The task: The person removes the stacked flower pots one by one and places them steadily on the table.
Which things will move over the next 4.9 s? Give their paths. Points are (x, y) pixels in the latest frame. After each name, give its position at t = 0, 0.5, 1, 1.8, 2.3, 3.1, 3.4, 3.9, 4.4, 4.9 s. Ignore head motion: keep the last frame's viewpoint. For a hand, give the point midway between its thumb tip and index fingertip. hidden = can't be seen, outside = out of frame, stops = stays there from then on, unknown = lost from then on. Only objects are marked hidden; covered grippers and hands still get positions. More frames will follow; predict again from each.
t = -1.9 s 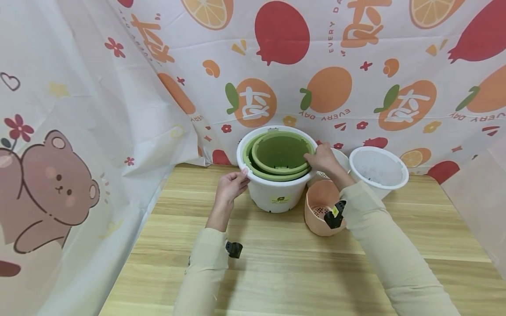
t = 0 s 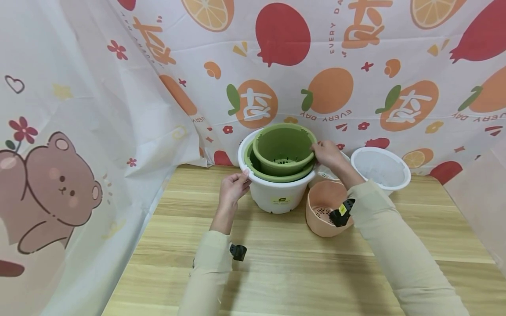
smaller green plastic flower pot: (285, 149) (286, 147) (286, 146) (286, 142) (287, 138) (291, 132) (294, 130) (300, 130) (316, 135) (331, 139)
right hand: (300, 151) (299, 148) (300, 146) (301, 142) (303, 137) (309, 129) (313, 125) (321, 126) (338, 127) (355, 133)

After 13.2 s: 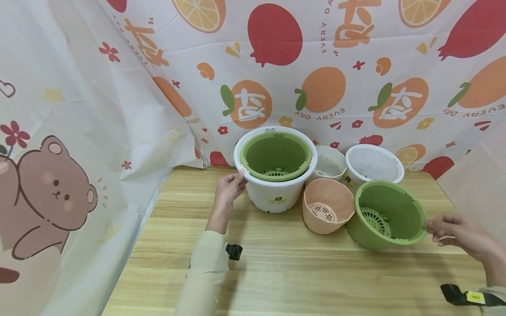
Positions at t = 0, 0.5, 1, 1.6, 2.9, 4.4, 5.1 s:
right hand: (417, 226) (411, 220) (402, 216) (389, 213) (370, 207) (345, 197) (327, 193)

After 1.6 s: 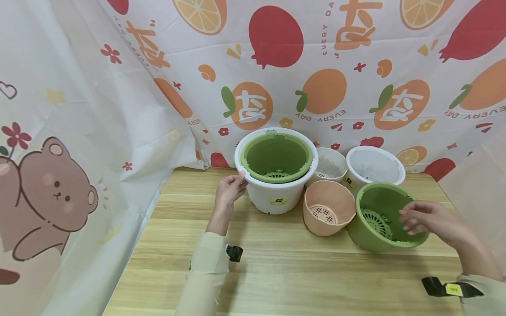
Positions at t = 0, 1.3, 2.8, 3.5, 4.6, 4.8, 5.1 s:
right hand: (390, 215) (371, 209) (346, 199) (328, 195) (308, 178) (307, 176) (307, 173)

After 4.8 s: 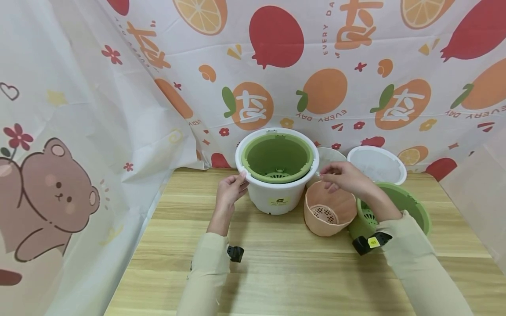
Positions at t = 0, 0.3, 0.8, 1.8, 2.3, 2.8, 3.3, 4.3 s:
right hand: (308, 176) (308, 173) (308, 166) (303, 156) (300, 156) (297, 156) (294, 158) (290, 158)

